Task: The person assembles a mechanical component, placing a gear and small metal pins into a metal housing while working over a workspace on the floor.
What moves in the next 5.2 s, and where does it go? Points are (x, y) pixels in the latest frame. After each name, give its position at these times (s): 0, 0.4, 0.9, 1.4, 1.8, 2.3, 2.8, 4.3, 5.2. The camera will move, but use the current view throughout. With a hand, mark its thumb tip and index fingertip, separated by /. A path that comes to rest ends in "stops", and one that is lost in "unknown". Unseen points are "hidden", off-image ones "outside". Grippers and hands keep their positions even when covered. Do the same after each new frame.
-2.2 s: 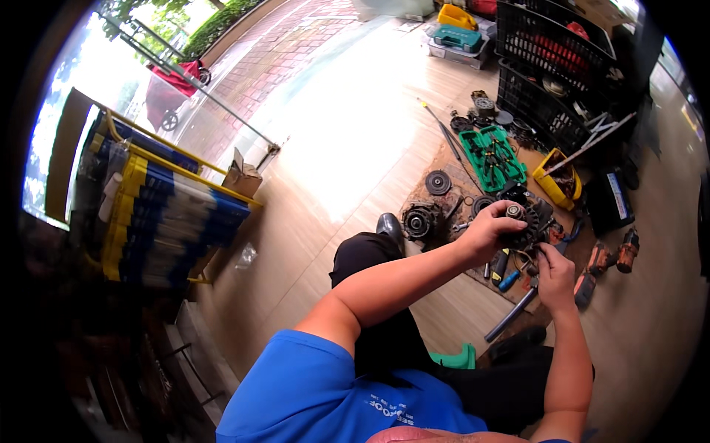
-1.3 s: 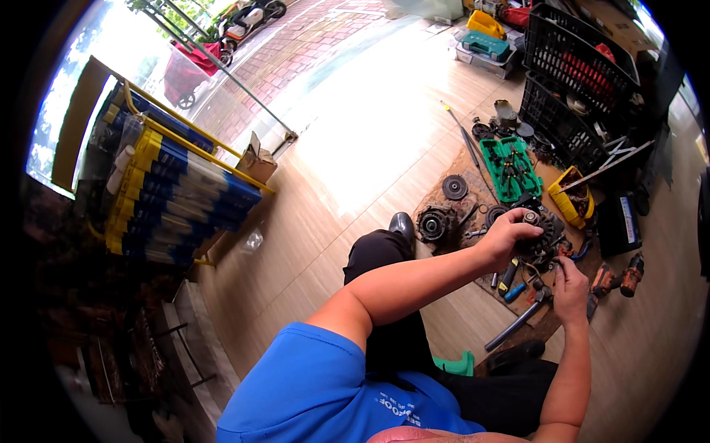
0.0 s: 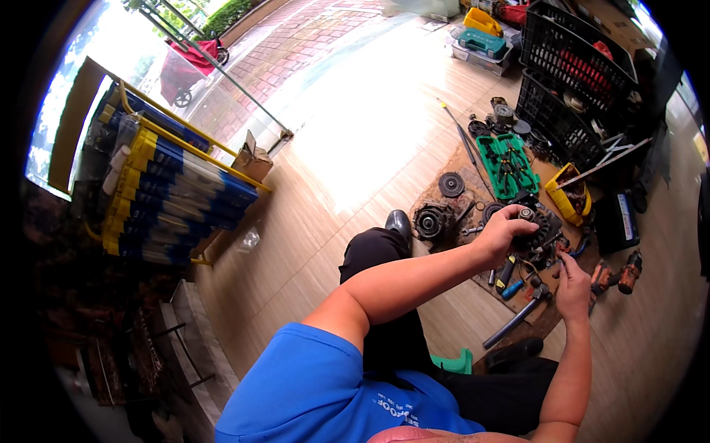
black alternator rotor with bearing: (534, 226) (533, 224) (528, 219) (528, 219) (530, 222) (533, 231) (534, 233) (536, 252) (534, 242)
small thin metal pin: (559, 253) (553, 255) (544, 258) (558, 253) (571, 253) (555, 260) (551, 264) stops
left hand: (535, 226)/(533, 216) (531, 221)/(531, 209) (529, 214)/(527, 205) (530, 215)/(527, 206) (531, 218)/(529, 207) (535, 229)/(535, 218) (537, 232)/(536, 220) (540, 259)/(544, 245) (537, 245)/(541, 228)
right hand: (564, 266)/(562, 253) (555, 267)/(554, 256) (548, 272)/(547, 258) (563, 264)/(563, 254) (574, 259)/(572, 251) (557, 266)/(554, 261) (555, 269)/(549, 265) (549, 281)/(541, 275) (554, 279)/(548, 272)

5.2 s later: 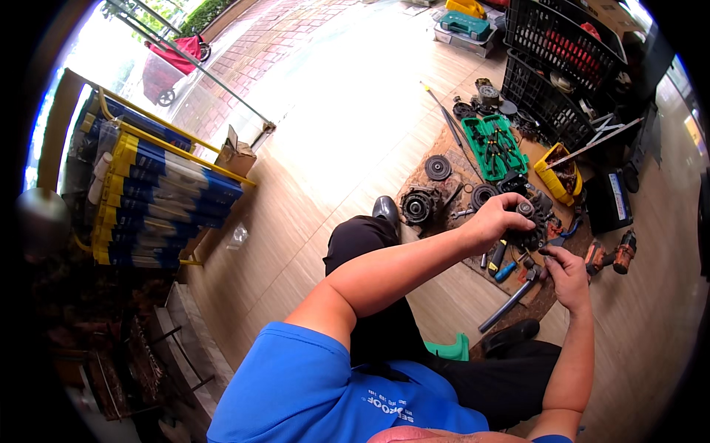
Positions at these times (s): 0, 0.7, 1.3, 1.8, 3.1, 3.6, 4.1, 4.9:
black alternator rotor with bearing: (526, 224) (525, 224) (527, 235) (526, 239) (508, 194) (502, 182) (529, 236) (522, 218)
small thin metal pin: (543, 250) (546, 246) (539, 255) (547, 258) (520, 265) (534, 248) (523, 256) (534, 243)
left hand: (529, 227)/(532, 209) (529, 226)/(531, 210) (531, 242)/(534, 226) (529, 249)/(530, 233) (516, 192)/(506, 178) (510, 177)/(501, 164) (536, 241)/(534, 220) (525, 214)/(522, 202)
right hand: (548, 261)/(541, 254) (551, 252)/(546, 249) (544, 260)/(540, 256) (550, 260)/(544, 261) (527, 267)/(524, 267) (536, 255)/(533, 252) (521, 259)/(519, 248) (535, 249)/(528, 242)

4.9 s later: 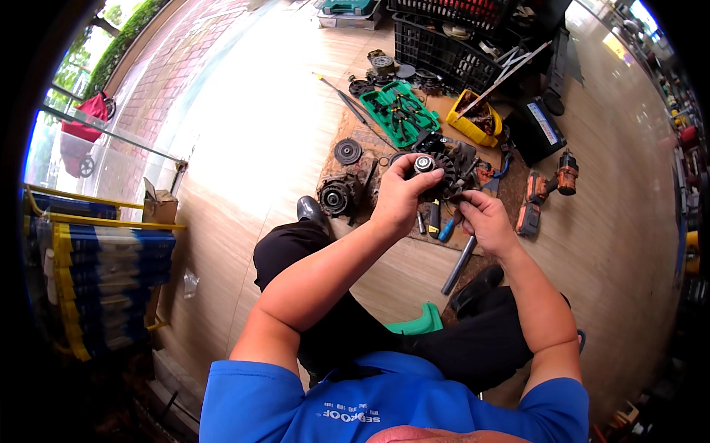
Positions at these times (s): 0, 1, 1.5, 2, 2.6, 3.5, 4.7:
black alternator rotor with bearing: (434, 177) (423, 169) (418, 165) (417, 164) (414, 160) (418, 163) (410, 157)
left hand: (435, 172)/(428, 161) (422, 162)/(419, 155) (419, 158)/(415, 153) (418, 155)/(414, 150) (419, 152)/(413, 144) (422, 155)/(416, 147) (412, 148)/(408, 140)

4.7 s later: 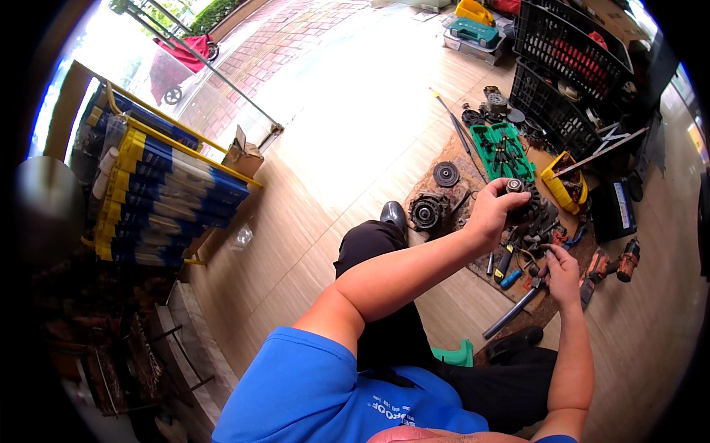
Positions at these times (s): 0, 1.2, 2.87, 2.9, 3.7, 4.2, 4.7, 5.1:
black alternator rotor with bearing: (519, 200) (516, 186) (505, 167) (505, 167) (502, 164) (497, 159) (488, 151) (486, 149)
small thin metal pin: (544, 247) (542, 250) (547, 261) (547, 262) (544, 256) (540, 257) (543, 261) (547, 255)
left hand: (525, 193)/(521, 185) (519, 176)/(517, 169) (505, 156)/(503, 150) (504, 157)/(503, 150) (501, 152)/(501, 146) (495, 146)/(495, 143) (483, 136)/(484, 135) (480, 133)/(483, 132)
right hand: (548, 252)/(541, 247) (546, 255)/(541, 252) (549, 265)/(551, 260) (547, 266)/(549, 261) (550, 258)/(547, 253) (545, 258)/(540, 261) (545, 262)/(546, 266) (549, 259)/(549, 260)

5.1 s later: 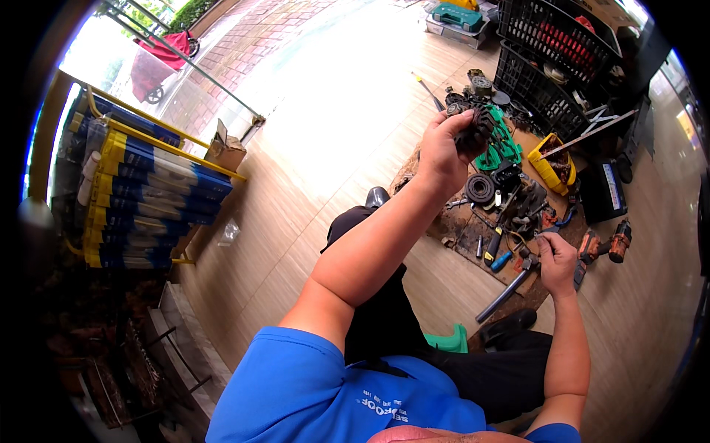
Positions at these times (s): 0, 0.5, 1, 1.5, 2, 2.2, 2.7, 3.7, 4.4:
black alternator rotor with bearing: (470, 128) (467, 126) (462, 121) (458, 117) (454, 114) (455, 115) (451, 113) (492, 151) (519, 192)
small thin metal pin: (538, 236) (536, 246) (537, 246) (543, 241) (527, 243) (525, 244) (524, 249) (523, 244) (534, 214)
left hand: (463, 112)/(467, 111) (458, 110)/(463, 108) (454, 108)/(459, 106) (447, 104)/(455, 102) (443, 101)/(450, 100) (444, 101)/(450, 100) (441, 99)/(450, 97) (493, 138)/(492, 131) (522, 187)/(519, 178)
right hand: (540, 240)/(540, 241) (539, 245)/(539, 254) (538, 246)/(540, 251) (547, 241)/(543, 241) (535, 245)/(533, 241) (531, 247)/(529, 243) (532, 253)/(528, 247) (524, 258)/(529, 235) (534, 223)/(531, 213)

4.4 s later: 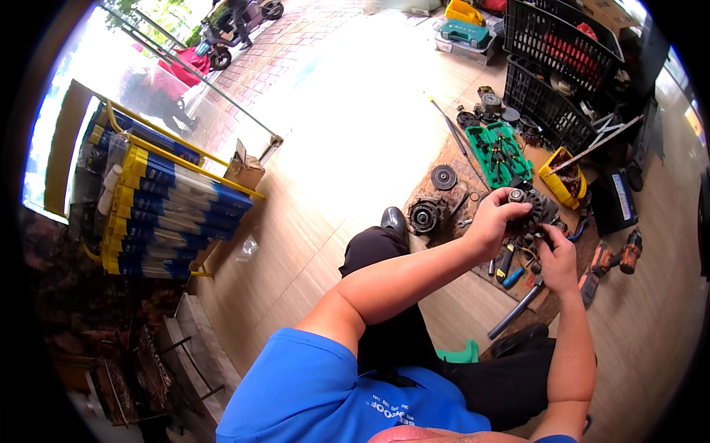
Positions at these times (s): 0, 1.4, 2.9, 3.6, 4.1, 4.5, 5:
black alternator rotor with bearing: (524, 210) (524, 220) (516, 223) (509, 224) (513, 224) (513, 218) (516, 214)
small thin metal pin: (540, 230) (545, 226) (542, 231) (532, 239) (529, 244) (533, 243) (536, 243)
left hand: (526, 205)/(524, 196) (523, 222)/(527, 204) (517, 223)/(520, 212) (514, 224)/(515, 214) (515, 232)/(518, 215) (517, 227)/(518, 210) (519, 221)/(520, 204)
right hand: (540, 239)/(537, 230) (548, 234)/(548, 228) (547, 240)/(548, 231) (533, 247)/(534, 246) (524, 258)/(531, 256) (529, 256)/(531, 252) (537, 257)/(536, 250)

